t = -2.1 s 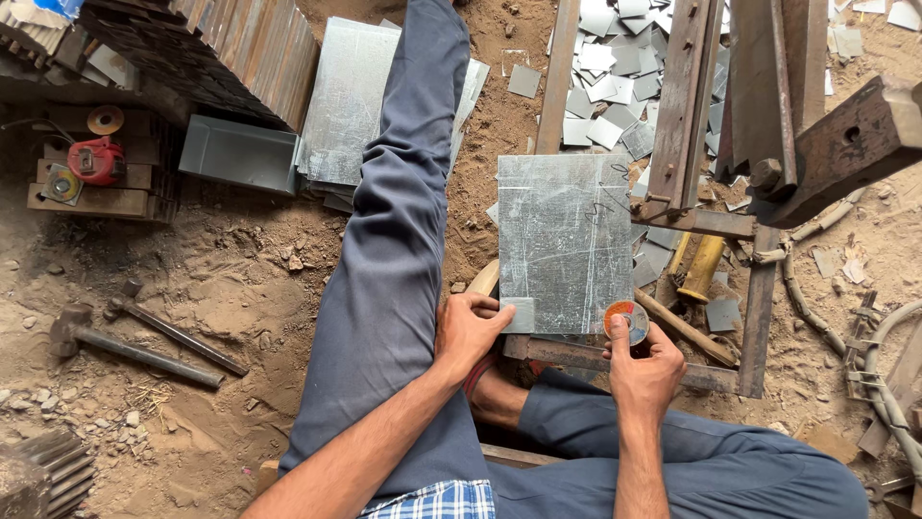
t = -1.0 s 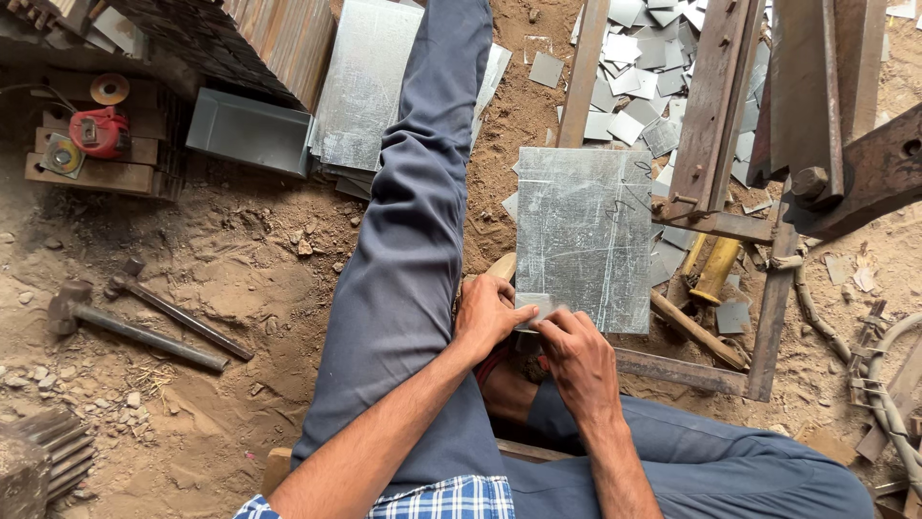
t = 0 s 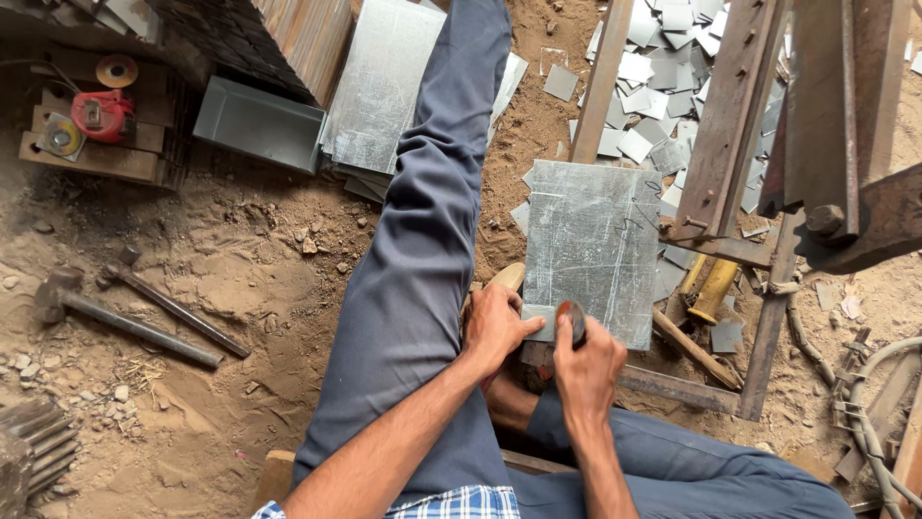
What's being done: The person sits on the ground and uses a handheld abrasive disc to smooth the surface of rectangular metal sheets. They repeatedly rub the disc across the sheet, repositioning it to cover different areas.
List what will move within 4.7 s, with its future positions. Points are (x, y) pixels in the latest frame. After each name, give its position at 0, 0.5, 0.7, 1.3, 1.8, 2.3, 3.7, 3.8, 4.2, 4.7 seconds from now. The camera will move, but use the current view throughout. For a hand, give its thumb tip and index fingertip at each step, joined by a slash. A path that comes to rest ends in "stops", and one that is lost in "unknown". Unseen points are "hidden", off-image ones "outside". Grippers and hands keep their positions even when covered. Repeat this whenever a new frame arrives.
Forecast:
large scratched rectangular metal sheet: (592, 254) (594, 246) (591, 254) (598, 258) (593, 256) (593, 261) (592, 253) (589, 261) (583, 313) (585, 344)
small square metal template: (539, 321) (542, 315) (539, 322) (545, 325) (541, 322) (543, 327) (539, 317) (532, 324) (512, 377) (516, 322)
orange and grey abrasive disc: (572, 321) (570, 324) (568, 322) (573, 346) (571, 318) (572, 356) (657, 249) (661, 255) (636, 321) (633, 382)
left hand: (543, 321)/(519, 317) (543, 319)/(518, 307) (544, 320)/(519, 309) (547, 321)/(523, 311) (544, 325)/(517, 307) (544, 322)/(517, 304) (541, 316)/(517, 290) (536, 321)/(514, 298) (513, 378)/(498, 347) (522, 328)/(523, 315)
right hand: (564, 320)/(569, 336) (560, 319)/(566, 339) (566, 315)/(577, 324) (564, 327)/(569, 341) (564, 330)/(577, 335) (564, 318)/(570, 318) (656, 244)/(654, 251) (655, 247)/(653, 251) (642, 321)/(630, 318) (636, 379)/(625, 369)

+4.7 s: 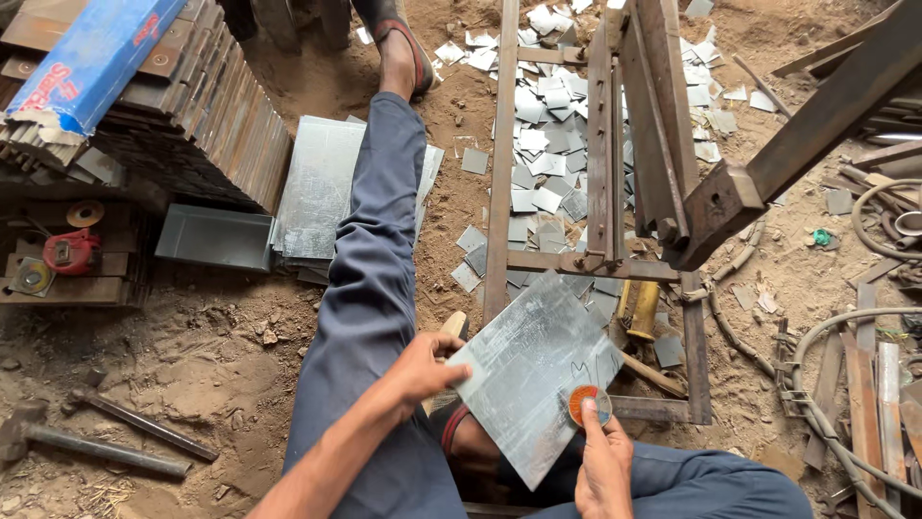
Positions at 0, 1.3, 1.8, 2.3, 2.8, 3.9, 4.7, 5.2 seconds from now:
large scratched rectangular metal sheet: (534, 378) (549, 367) (549, 359) (548, 354) (545, 348) (568, 361) (560, 356) (566, 361)
small square metal template: (465, 368) (467, 349) (469, 345) (468, 346) (464, 344) (478, 355) (473, 348) (485, 352)
orange and grey abrasive disc: (589, 407) (592, 412) (585, 408) (499, 346) (479, 342) (490, 346) (478, 336) (495, 362)
left hand: (470, 371)/(472, 360) (469, 352)/(470, 332) (471, 349)/(465, 331) (472, 345)/(463, 328) (471, 343)/(463, 328) (483, 353)/(472, 338) stops
right hand: (589, 402)/(581, 396) (592, 410)/(586, 409) (581, 408)/(577, 404) (497, 352)/(503, 346) (477, 338)/(481, 334) (491, 349)/(495, 347) (480, 340)/(483, 338) (483, 347)/(484, 342)

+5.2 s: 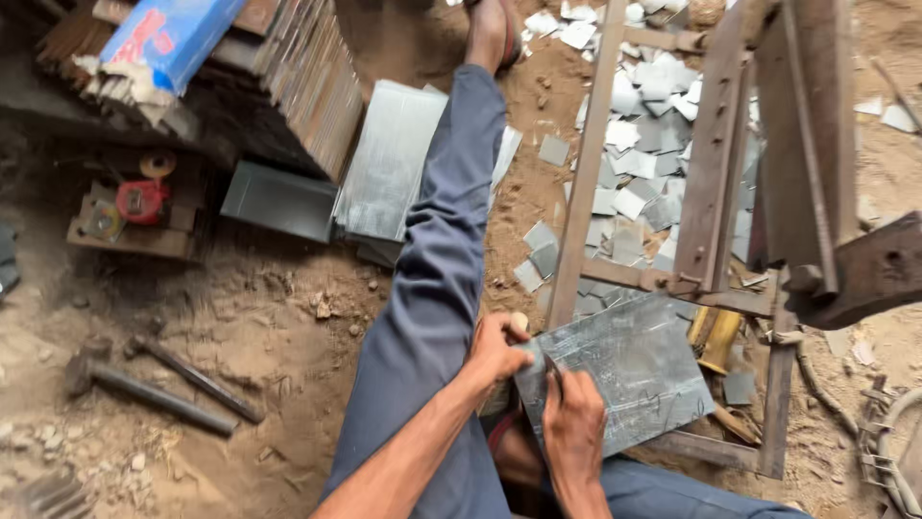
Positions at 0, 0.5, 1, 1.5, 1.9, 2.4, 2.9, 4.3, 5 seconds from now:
large scratched rectangular metal sheet: (617, 378) (618, 375) (620, 378) (615, 374) (611, 371) (603, 374) (600, 388) (604, 353) (600, 346)
small square metal template: (530, 355) (529, 353) (524, 352) (524, 351) (523, 349) (522, 348) (502, 388) (511, 324) (500, 369)
orange and grey abrasive disc: (553, 375) (544, 352) (540, 339) (542, 355) (543, 358) (633, 350) (700, 376) stops
left hand: (526, 352)/(519, 333) (530, 351)/(519, 336) (536, 351)/(522, 338) (530, 354)/(521, 336) (525, 352)/(519, 336) (523, 350)/(520, 333) (504, 382)/(506, 359) (512, 319)/(515, 319) (491, 373)/(499, 358)
right hand: (542, 356)/(543, 351) (539, 356)/(543, 355) (543, 353)/(546, 353) (541, 353)/(545, 352) (540, 358)/(543, 358) (622, 350)/(630, 352) (690, 372)/(705, 360) (681, 369)/(686, 369) (683, 373)/(692, 376)

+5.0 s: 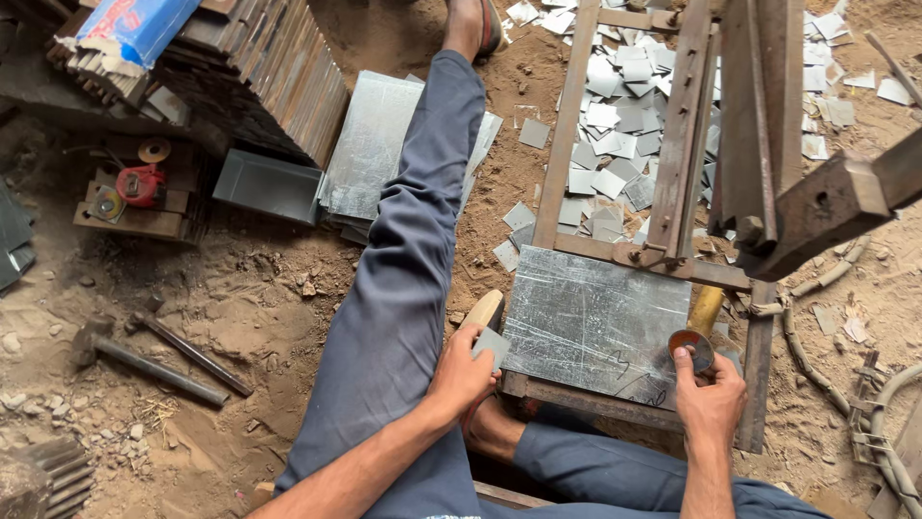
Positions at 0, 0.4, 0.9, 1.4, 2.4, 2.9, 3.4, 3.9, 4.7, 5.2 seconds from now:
small square metal template: (491, 347) (504, 347) (514, 348) (518, 351) stops
left hand: (482, 350)/(491, 337) (490, 351)/(482, 336) (502, 346)/(494, 340) (506, 348)/(499, 341) stops
right hand: (678, 351)/(689, 355) (685, 354)/(696, 360) (692, 350)/(702, 353) (689, 349)/(699, 354) (666, 341)/(678, 340) (522, 389)/(514, 371) (520, 386)/(516, 374) (524, 381)/(519, 367) stops

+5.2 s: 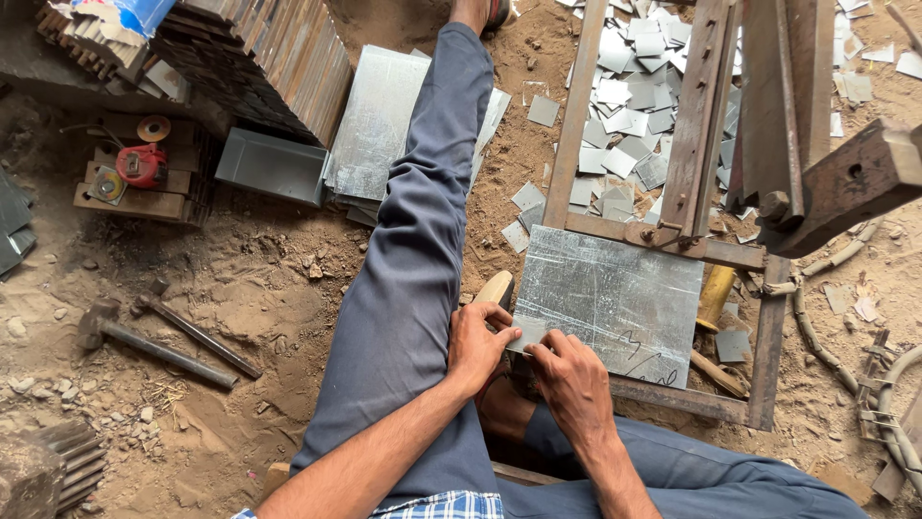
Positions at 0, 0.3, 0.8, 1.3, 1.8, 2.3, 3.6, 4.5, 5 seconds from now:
orange and grey abrasive disc: hidden (583, 342) (591, 329) (553, 349) (550, 351) (560, 332) (554, 345) (556, 333) (558, 336)
left hand: (518, 330)/(511, 323) (517, 329)/(511, 323) (531, 327)/(509, 322) (532, 326)/(511, 324) (531, 324)/(509, 322) (535, 326)/(514, 319) stops
right hand: (533, 364)/(529, 349) (569, 342)/(574, 338) (581, 334)/(586, 338) (549, 343)/(553, 354) (548, 329)/(555, 347) (551, 321)/(560, 333) (549, 330)/(551, 342) (554, 325)/(556, 339) (549, 335)/(557, 347)

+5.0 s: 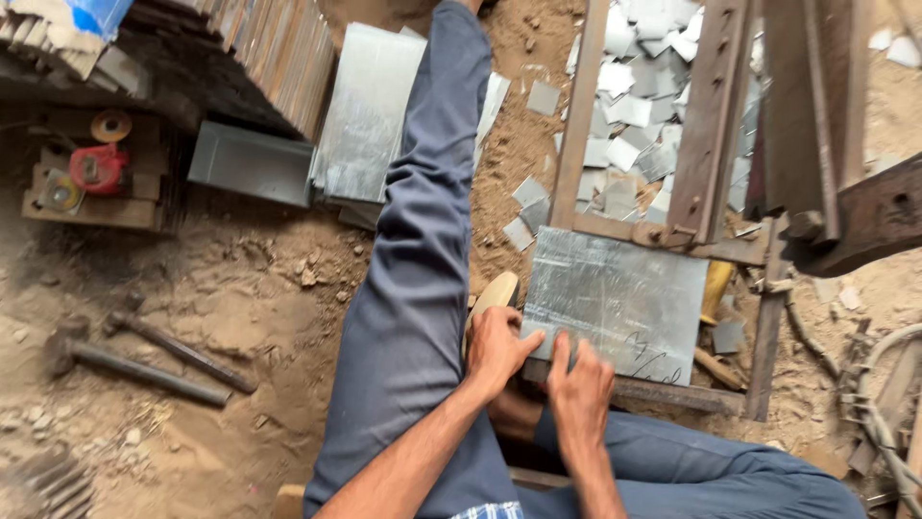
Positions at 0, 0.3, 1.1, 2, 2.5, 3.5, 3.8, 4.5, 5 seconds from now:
large scratched rectangular metal sheet: (615, 306) (620, 305) (615, 307) (614, 315) (609, 316) (598, 350) (594, 351) (594, 346) (595, 337)
small square metal template: (539, 339) (541, 337) (538, 339) (538, 348) (533, 345) (525, 285) stops
orange and grey abrasive disc: (565, 349) (573, 325) (566, 338) (563, 368) (702, 348) (663, 422) (688, 431) (553, 304) (549, 289)
left hand: (542, 334)/(520, 325) (542, 341)/(519, 328) (540, 341)/(517, 328) (539, 339)/(516, 328) (538, 343)/(516, 331) (533, 286)/(525, 265) (526, 288)/(521, 271) (524, 288)/(516, 277) (523, 289)/(514, 276)
right hand: (556, 349)/(562, 359) (560, 334)/(570, 346) (557, 347)/(567, 357) (560, 336)/(563, 352) (703, 338)/(698, 348) (668, 414)/(658, 410) (685, 419)/(696, 422) (552, 299)/(557, 298) (539, 280)/(541, 282)

